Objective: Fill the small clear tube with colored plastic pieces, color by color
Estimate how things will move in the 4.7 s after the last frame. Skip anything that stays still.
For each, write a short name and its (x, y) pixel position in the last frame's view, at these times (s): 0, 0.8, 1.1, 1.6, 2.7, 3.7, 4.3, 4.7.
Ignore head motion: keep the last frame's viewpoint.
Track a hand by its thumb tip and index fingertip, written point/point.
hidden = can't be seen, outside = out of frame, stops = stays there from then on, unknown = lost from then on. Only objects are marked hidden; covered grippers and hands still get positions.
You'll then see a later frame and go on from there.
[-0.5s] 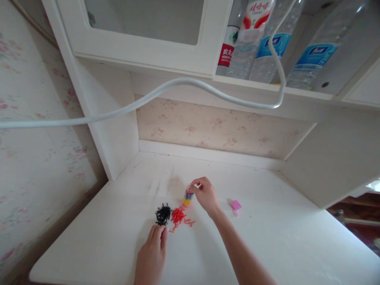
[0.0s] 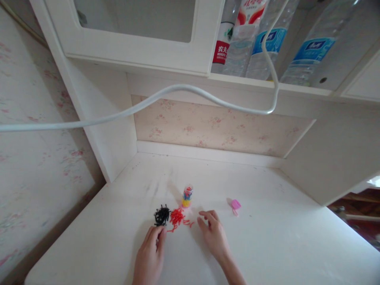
small red plastic loop: (169, 231) (189, 188) hidden hidden hidden hidden hidden hidden
small red plastic loop: (191, 224) (190, 228) (190, 228) (196, 221) (189, 188) hidden hidden hidden
left hand: (164, 233)/(165, 232) (188, 186)/(187, 186) (185, 187)/(185, 186) (178, 225)/(177, 220) (169, 232)/(171, 235) (171, 230)/(170, 232) stops
right hand: (200, 217)/(197, 214) (199, 229)/(194, 227) (199, 229)/(194, 230) (204, 222)/(198, 224) (194, 187)/(189, 187) (196, 219)/(190, 220) (193, 220)/(189, 223) (196, 218)/(191, 220)

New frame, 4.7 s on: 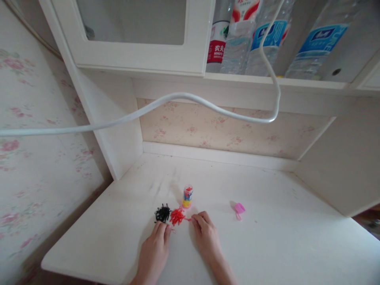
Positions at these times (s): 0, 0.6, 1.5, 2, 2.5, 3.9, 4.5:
small red plastic loop: (172, 230) (189, 185) hidden hidden hidden hidden hidden
small red plastic loop: (189, 219) (192, 216) (197, 212) (192, 187) (188, 187) hidden hidden
left hand: (168, 228)/(169, 230) (185, 183)/(187, 185) (174, 229)/(174, 227) (171, 224)/(172, 224) (168, 224)/(171, 226) stops
right hand: (195, 218)/(190, 221) (197, 216)/(192, 217) (202, 211)/(198, 214) (195, 186)/(192, 188) (191, 186)/(188, 186) (191, 191)/(185, 192) (191, 194)/(186, 194)

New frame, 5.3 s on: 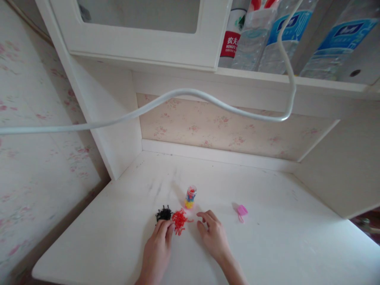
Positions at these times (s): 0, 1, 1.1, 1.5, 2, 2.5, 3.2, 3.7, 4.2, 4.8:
small red plastic loop: (190, 221) hidden hidden hidden (203, 200) (192, 189) hidden hidden hidden hidden
left hand: (171, 226)/(174, 225) (193, 187)/(195, 189) (193, 186)/(194, 187) (185, 219)/(185, 217) (179, 236)/(181, 234) (174, 233)/(176, 230) (174, 231)/(177, 229) (180, 215)/(182, 212) (191, 189)/(193, 184) (178, 199)/(192, 188)
right hand: (202, 221)/(195, 216) (202, 224)/(197, 226) (202, 223)/(197, 225) (203, 223)/(197, 225) (207, 203)/(202, 203) (195, 187)/(191, 189) (191, 224)/(185, 221) (194, 222)/(189, 226) (196, 219)/(191, 222) (196, 219)/(191, 223)

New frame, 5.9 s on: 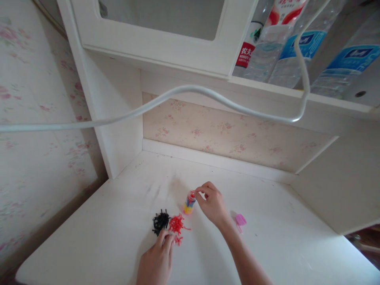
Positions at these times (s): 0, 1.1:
right hand: (198, 192)/(194, 194) (202, 199)/(191, 195)

